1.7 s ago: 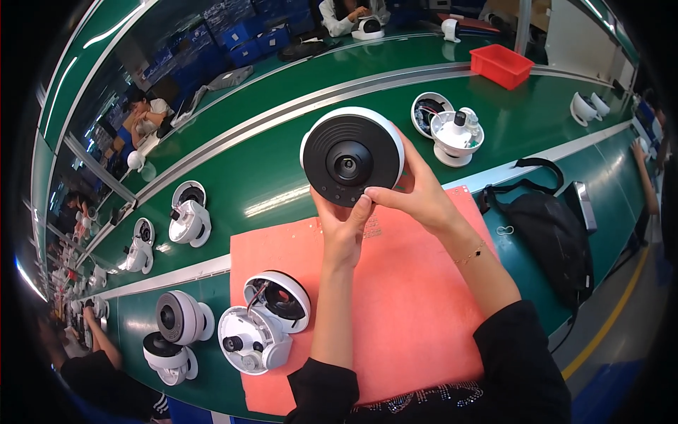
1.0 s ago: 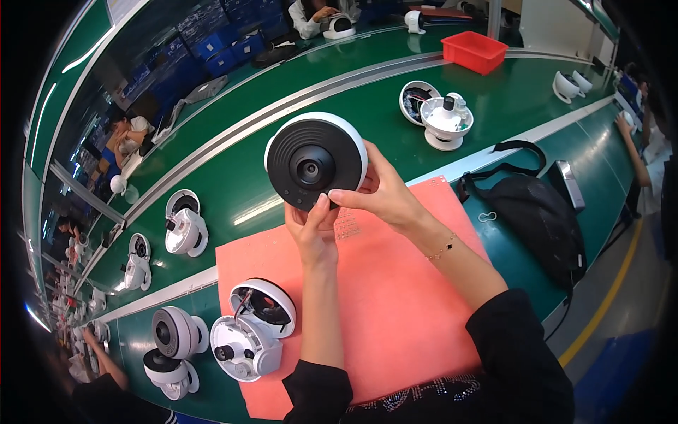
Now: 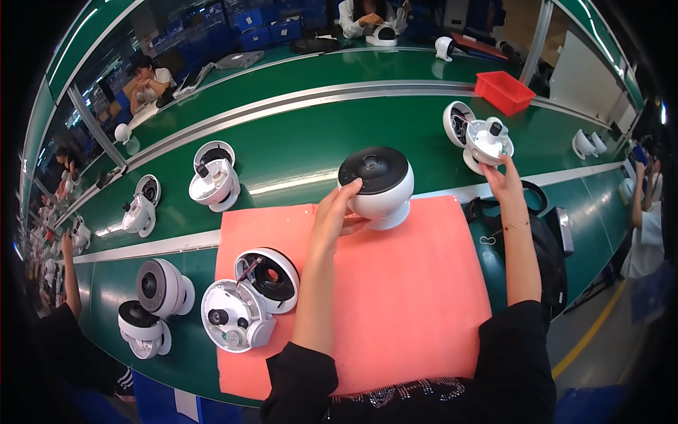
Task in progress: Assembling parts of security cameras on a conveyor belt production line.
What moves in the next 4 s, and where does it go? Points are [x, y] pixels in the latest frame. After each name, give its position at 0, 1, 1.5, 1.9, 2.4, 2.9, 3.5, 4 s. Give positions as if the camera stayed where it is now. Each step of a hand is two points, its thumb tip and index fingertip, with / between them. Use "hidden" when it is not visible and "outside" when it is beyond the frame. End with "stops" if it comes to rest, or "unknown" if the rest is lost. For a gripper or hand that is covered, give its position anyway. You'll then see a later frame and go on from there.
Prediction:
white dome camera with black face: [376, 185] [518, 252] [526, 242] stops
white dome camera with black face: [482, 138] [494, 208] [428, 278] [397, 304] [393, 331] [418, 329] [409, 323] [408, 323]
left hand: [356, 180]/[358, 187] [515, 247]/[492, 233] [313, 281]/[385, 271] [299, 325]/[342, 302] [375, 400]/[303, 309] [396, 375]/[359, 333] [387, 344]/[354, 338] [388, 341]/[349, 336]
right hand: [500, 154]/[494, 155] [527, 173]/[506, 172] [478, 222]/[454, 209] [459, 271]/[435, 247] [432, 362]/[445, 294] [473, 357]/[456, 313] [429, 307]/[442, 298] [426, 320]/[433, 283]

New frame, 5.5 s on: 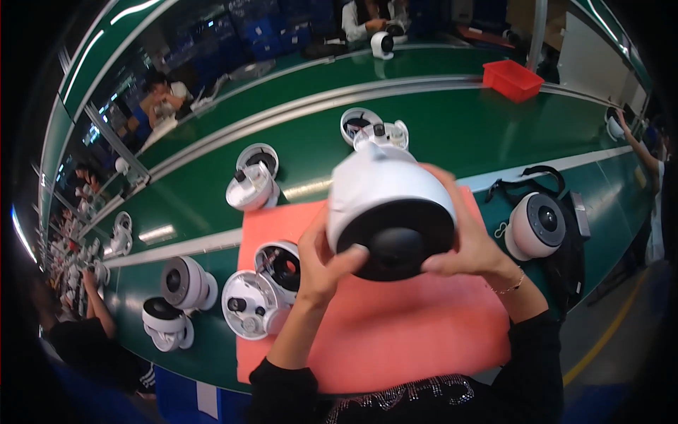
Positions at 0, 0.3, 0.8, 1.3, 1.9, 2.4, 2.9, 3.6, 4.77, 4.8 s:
white dome camera with black face: [392, 214] [339, 172] [344, 155] [354, 152] [337, 148] [305, 164] [312, 164] [300, 167] [167, 357] [169, 364]
white dome camera with black face: [377, 135] [377, 135] [377, 135] [377, 135] [377, 135] [377, 135] [377, 135] [377, 135] [492, 117] [490, 116]
left hand: [366, 250]/[350, 194] [285, 202]/[309, 161] [307, 174]/[336, 156] [338, 170]/[334, 158] [315, 185]/[310, 157] [261, 188]/[301, 145] [256, 194]/[288, 147] [248, 211]/[268, 161] [172, 377]/[175, 349] [173, 388]/[172, 363]
right hand: [421, 273]/[418, 162] [350, 229]/[378, 135] [355, 154]/[363, 137] [363, 167]/[365, 153] [353, 180]/[358, 134] [325, 227]/[352, 136] [329, 217]/[345, 137] [327, 216]/[343, 180] [500, 127]/[494, 127] [497, 127]/[491, 126]

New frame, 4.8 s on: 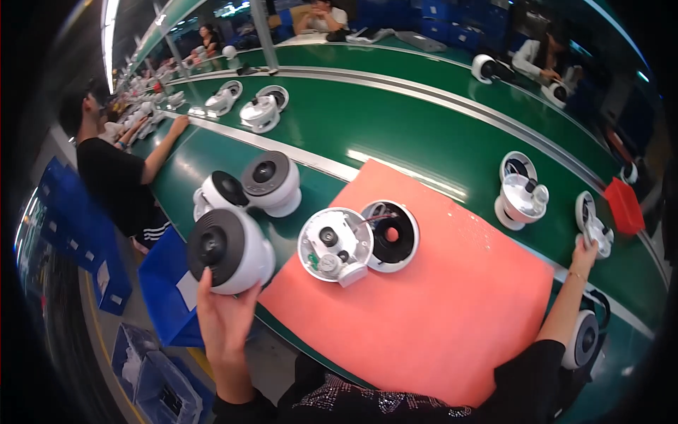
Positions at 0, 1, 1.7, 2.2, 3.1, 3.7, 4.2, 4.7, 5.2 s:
white dome camera with black face: [230, 250] [246, 235] stops
white dome camera with black face: [594, 228] [387, 171] [378, 180] stops
white dome camera with black face: [521, 193] [521, 193] [558, 214] [483, 300] [477, 335] [471, 321] [470, 318] [471, 316] [500, 284]
left hand: [205, 272]/[220, 246] [258, 302]/[245, 288] [392, 322]/[419, 312] [393, 315]/[426, 317] [413, 398]/[434, 324] [431, 340]/[411, 321] [435, 332]/[411, 314] [438, 334]/[422, 319] [462, 338]/[472, 266]
right hand: [593, 241]/[589, 236] [413, 181]/[402, 179] [560, 232]/[563, 230] [523, 321]/[519, 280] [489, 395]/[518, 339] [483, 334]/[493, 324] [479, 336]/[498, 316] [475, 336]/[491, 293] [481, 328]/[507, 277]

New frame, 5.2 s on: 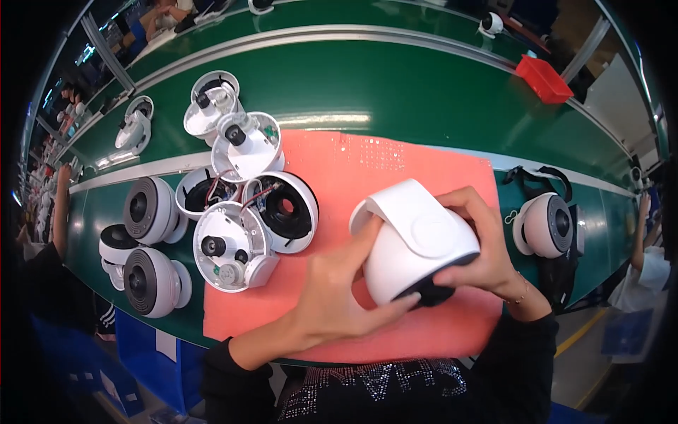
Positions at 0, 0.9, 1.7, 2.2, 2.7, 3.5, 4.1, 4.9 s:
white dome camera with black face: [415, 243] [405, 81] [556, 122] stops
white dome camera with black face: [212, 107] [212, 107] [212, 107] [265, 75] [339, 54] [442, 246] [419, 304] [417, 300]
left hand: [407, 298]/[380, 209] [382, 114]/[360, 106] [358, 259]/[369, 252] [364, 261]/[375, 251] [362, 155]/[344, 149] [378, 214]/[393, 208] [389, 358]/[369, 310] [383, 327]/[343, 311]
right hand: [425, 279]/[434, 203] [436, 84]/[416, 90] [315, 91]/[293, 79] [348, 78]/[339, 75] [435, 115]/[421, 90] [497, 312]/[504, 257] [452, 336]/[457, 284] [434, 324]/[446, 270]

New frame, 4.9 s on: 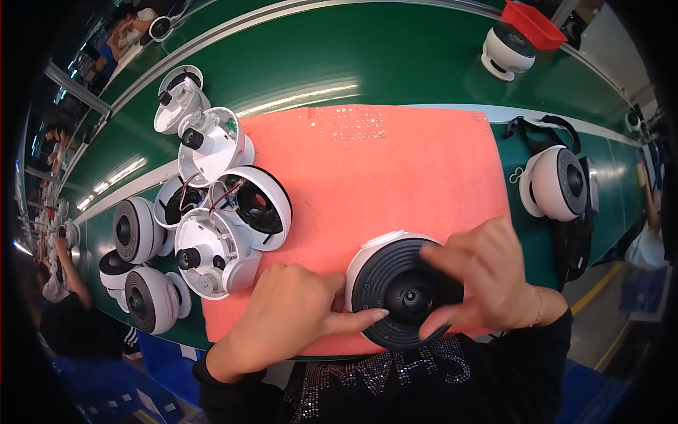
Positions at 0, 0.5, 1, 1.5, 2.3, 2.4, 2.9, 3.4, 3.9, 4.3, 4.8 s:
white dome camera with black face: [206, 154] [206, 154] [206, 154] [206, 154] [206, 154] [206, 154] [206, 154] [206, 154] [219, 152] [194, 128] [320, 229]
white dome camera with black face: [403, 290] [396, 292] [363, 269] [32, 176] [369, 38] [387, 44] [469, 62] stops
open white camera with wired cover: [229, 238] [229, 238] [229, 238] [229, 238] [229, 238] [229, 238] [229, 238] [228, 250] [224, 288] [196, 297] [196, 297]
left hand: [371, 319]/[326, 304] [381, 311]/[359, 277] [376, 290]/[336, 186] [215, 186]/[248, 105] [260, 135]/[284, 91] [265, 227]/[277, 144] [212, 315]/[176, 295] [197, 285]/[195, 263] [198, 331]/[195, 309] [203, 369]/[222, 337] [266, 313]/[321, 283]
right hand: [426, 315]/[435, 252] [426, 281]/[422, 228] [401, 272]/[416, 170] [305, 228]/[316, 14] [409, 37]/[370, 53] [417, 41]/[390, 49] [333, 153]/[341, 100] [309, 235]/[287, 249] [240, 137]/[261, 114] [223, 113]/[222, 102] [368, 197]/[344, 156]

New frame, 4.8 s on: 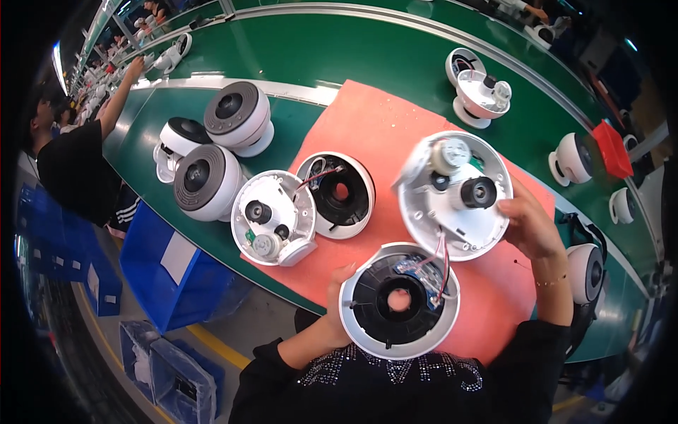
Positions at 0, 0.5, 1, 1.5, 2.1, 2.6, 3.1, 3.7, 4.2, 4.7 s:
white dome camera with black face: [443, 212] [448, 250] [473, 243] [456, 237] [443, 235] [437, 228] [446, 209] [456, 93] [464, 81] [465, 83]
left hand: [347, 259]/[404, 259] [354, 281]/[399, 279] [414, 260]/[417, 221] [429, 276]/[414, 235] [411, 251]/[380, 243] [404, 247]/[367, 239] [427, 250]/[410, 183] [390, 94]/[416, 79] [411, 73]/[442, 72] [417, 70]/[445, 77]
right hand: [497, 206]/[480, 172] [436, 345]/[448, 309] [509, 273]/[508, 227] [485, 253]/[480, 223] [465, 211]/[481, 217] [454, 256]/[451, 195] [461, 231]/[460, 172] [458, 161]/[523, 77] [457, 117]/[512, 77] [469, 108]/[506, 83]

